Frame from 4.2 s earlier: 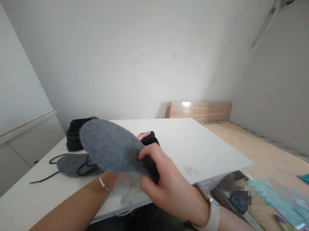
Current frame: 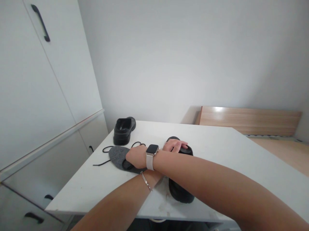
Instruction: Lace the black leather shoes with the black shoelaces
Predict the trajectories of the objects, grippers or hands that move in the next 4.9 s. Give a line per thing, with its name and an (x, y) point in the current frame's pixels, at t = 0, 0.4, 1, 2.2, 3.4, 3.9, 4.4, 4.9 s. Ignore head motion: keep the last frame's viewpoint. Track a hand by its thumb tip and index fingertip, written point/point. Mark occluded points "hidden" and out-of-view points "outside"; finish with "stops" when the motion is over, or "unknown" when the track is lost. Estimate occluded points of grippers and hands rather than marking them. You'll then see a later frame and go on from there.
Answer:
black shoelace: (136, 146) (149, 138) (171, 132) (180, 144) (179, 141) stops
left hand: (182, 142)/(189, 147) (176, 136)/(175, 140) (158, 121)/(158, 123) (174, 148)/(170, 150) (174, 146)/(171, 147) (173, 146)/(170, 146) (173, 148)/(169, 148) (172, 149)/(167, 150)
right hand: (134, 163)/(133, 163) (154, 128)/(151, 129) (176, 134)/(173, 135) (190, 144)/(189, 146) (186, 148)/(188, 149) (186, 147)/(188, 149) (186, 147)/(188, 149) (188, 148)/(189, 149)

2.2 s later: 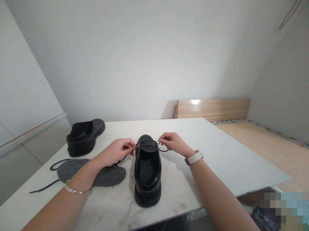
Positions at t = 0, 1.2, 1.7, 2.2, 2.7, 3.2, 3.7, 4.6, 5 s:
left hand: (139, 149)/(136, 152) (139, 147)/(138, 147) (139, 147)/(137, 147) (139, 149)/(136, 149) (137, 151)/(134, 152) (139, 148)/(136, 150) (139, 148)/(136, 150) (138, 146)/(138, 148) (138, 145)/(142, 143)

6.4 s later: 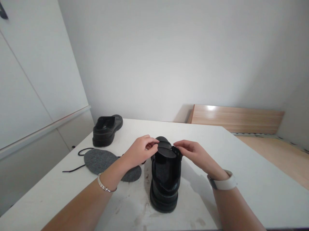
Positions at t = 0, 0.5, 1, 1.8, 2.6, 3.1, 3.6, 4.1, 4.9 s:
black leather shoe: (165, 175) (164, 175) (164, 175) (163, 174) (169, 177) (169, 177) (169, 177) (166, 177) (173, 177)
black shoelace: (164, 142) (163, 143) (163, 143) (146, 159) (149, 160) (150, 154) (151, 154) (197, 109) (227, 145)
left hand: (157, 146)/(161, 144) (150, 149)/(157, 145) (149, 149)/(157, 147) (154, 148)/(154, 151) (173, 132)/(170, 133) (162, 129)/(161, 130) (156, 143)/(153, 145) (170, 142)/(169, 143) (187, 155)/(183, 149)
right hand: (176, 148)/(172, 147) (179, 154)/(172, 148) (181, 154)/(171, 147) (175, 148)/(170, 149) (171, 134)/(171, 134) (170, 134)/(170, 134) (167, 137)/(166, 136) (220, 47)/(214, 56) unknown

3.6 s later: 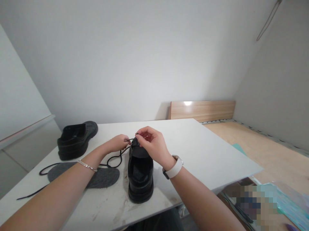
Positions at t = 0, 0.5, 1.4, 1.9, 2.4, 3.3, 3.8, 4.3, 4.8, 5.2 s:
black leather shoe: (141, 171) (140, 172) (149, 171) (148, 167) stops
black shoelace: (122, 154) (144, 110) (139, 135) (138, 133) (143, 140) (141, 143) (144, 142) stops
left hand: (132, 143)/(130, 146) (143, 140)/(143, 141) (158, 148)/(156, 144) unknown
right hand: (136, 136)/(137, 135) (146, 63)/(147, 68) unknown

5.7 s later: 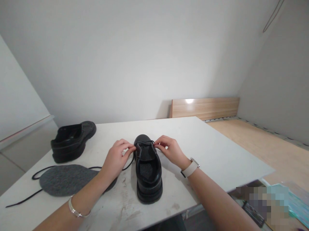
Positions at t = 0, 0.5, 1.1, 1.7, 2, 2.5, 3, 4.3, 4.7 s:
black leather shoe: (148, 169) (148, 169) (148, 171) (149, 173) (151, 177) (151, 177) (151, 177) (151, 177) (148, 171)
black shoelace: (145, 143) (145, 143) (146, 144) (144, 145) (141, 143) (150, 127) (151, 129) (148, 147) (144, 147)
left hand: (136, 147)/(136, 151) (137, 147)/(138, 150) (133, 149)/(140, 148) (139, 146)/(139, 151) (143, 129)/(145, 132) (146, 88)/(144, 89) (153, 104)/(154, 102) (120, 136)/(121, 138) (135, 150)/(134, 156)
right hand: (155, 145)/(154, 147) (155, 145)/(153, 149) (157, 150)/(153, 147) (152, 145)/(149, 147) (147, 134)/(145, 136) (146, 87)/(147, 89) (141, 95)/(144, 96) (170, 148)/(167, 152) (151, 152)/(153, 151)

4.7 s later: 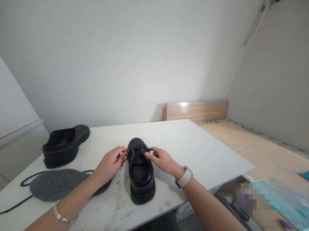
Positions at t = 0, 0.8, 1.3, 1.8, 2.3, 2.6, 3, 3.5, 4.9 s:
black shoelace: (138, 149) (138, 146) (136, 146) (137, 147) (137, 145) (134, 146) (136, 145) (134, 144) (135, 148)
left hand: (129, 152)/(129, 158) (123, 157)/(126, 158) (126, 155)/(130, 156) (128, 154)/(130, 154) (127, 156)/(132, 148) (123, 156)/(132, 149) (129, 154)/(133, 155) (126, 122)/(126, 123) (121, 151)/(123, 152)
right hand: (145, 154)/(146, 153) (157, 144)/(150, 144) (150, 147)/(152, 146) (150, 147)/(149, 148) (148, 148)/(142, 149) (141, 153)/(138, 146) (145, 151)/(142, 154) (134, 126)/(132, 128) (150, 143)/(151, 144)

